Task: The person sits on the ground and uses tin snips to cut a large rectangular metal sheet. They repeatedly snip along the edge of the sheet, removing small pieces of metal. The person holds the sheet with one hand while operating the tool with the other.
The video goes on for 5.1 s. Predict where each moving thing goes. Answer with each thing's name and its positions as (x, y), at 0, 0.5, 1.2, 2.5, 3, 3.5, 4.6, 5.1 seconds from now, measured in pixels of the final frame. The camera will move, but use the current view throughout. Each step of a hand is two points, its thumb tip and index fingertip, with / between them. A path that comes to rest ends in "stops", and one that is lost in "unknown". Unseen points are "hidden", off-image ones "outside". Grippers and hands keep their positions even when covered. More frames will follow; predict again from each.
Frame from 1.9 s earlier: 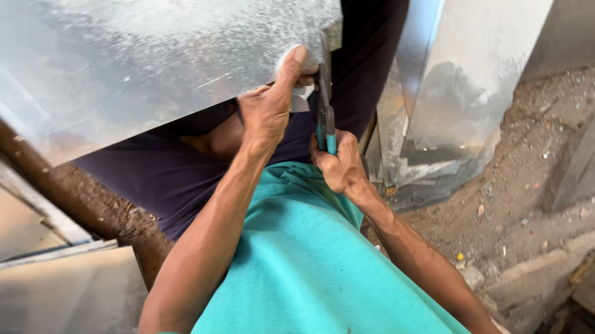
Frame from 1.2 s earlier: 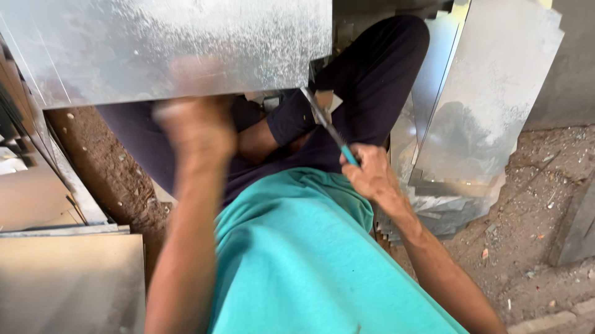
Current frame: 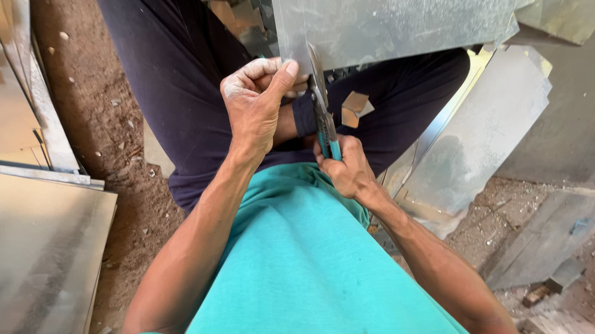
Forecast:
teal-handled tin snips: (322, 107) (349, 130) (369, 105) (354, 134) (302, 129) stops
notched silver metal sheet: (390, 28) outside outside outside (492, 131) (489, 167) (364, 170) (364, 170)
shiny gold-tinted metal sheet: (48, 258) (48, 258) (48, 258) (48, 258) (48, 258) (48, 258) outside outside
left hand: (292, 71)/(293, 71) (282, 20)/(294, 65) (384, 54)/(379, 51) (292, 48)/(278, 24) (455, 197)/(432, 186) (313, 43)/(305, 33) (35, 258)/(53, 244) (3, 254)/(24, 238)
right hand: (327, 163)/(322, 161) (366, 176)/(348, 158) (368, 152)/(358, 125) (363, 180)/(366, 174) (485, 216)/(489, 215) (439, 215)/(444, 214) (98, 218)/(93, 216) (88, 216)/(82, 215)

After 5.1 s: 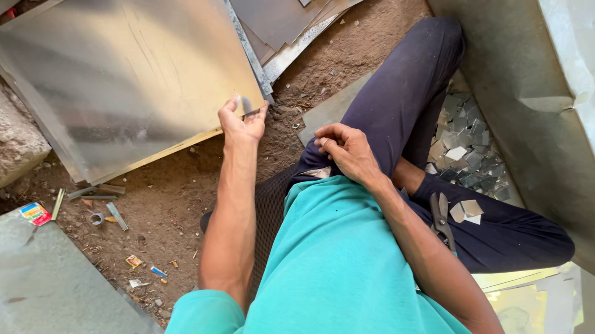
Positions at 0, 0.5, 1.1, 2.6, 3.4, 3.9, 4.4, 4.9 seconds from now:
shiny gold-tinted metal sheet: (125, 83) (139, 88) (231, 142) outside outside stops
left hand: (235, 100)/(240, 101) (233, 104)/(245, 107) (217, 216)/(251, 208) (491, 123)/(491, 116) (270, 135)/(280, 133) (239, 187)/(245, 184) (241, 175)/(251, 172) (264, 140)/(276, 139)
right hand: (324, 142)/(317, 136) (314, 137)/(313, 130) (319, 162)/(313, 153) outside (329, 149)/(325, 128) (285, 142)/(292, 108) (283, 136)/(293, 107) (306, 147)/(299, 117)

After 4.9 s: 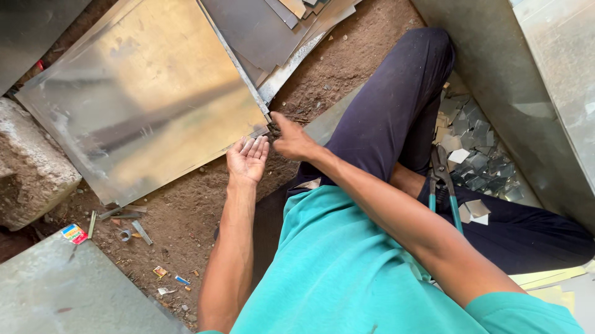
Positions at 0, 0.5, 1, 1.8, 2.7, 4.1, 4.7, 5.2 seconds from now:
shiny gold-tinted metal sheet: (144, 102) (148, 96) (140, 106) (142, 107) (461, 136) outside stops
shiny gold-tinted metal sheet: hidden hidden hidden hidden (167, 130) (167, 130) (148, 119) (142, 121)
left hand: (241, 135)/(255, 135) (237, 135)/(252, 139) (237, 123)/(250, 125) (230, 132)/(245, 135) (286, 164)/(293, 166) (314, 139)/(316, 143) (259, 138)/(271, 142) (245, 135)/(265, 136)
right hand: (281, 140)/(274, 112) (268, 146)/(267, 113) (288, 141)/(285, 121) (292, 138)/(289, 125) (517, 292)/(527, 288) (475, 180)/(477, 171) (364, 159)/(361, 148) (339, 148)/(335, 135)

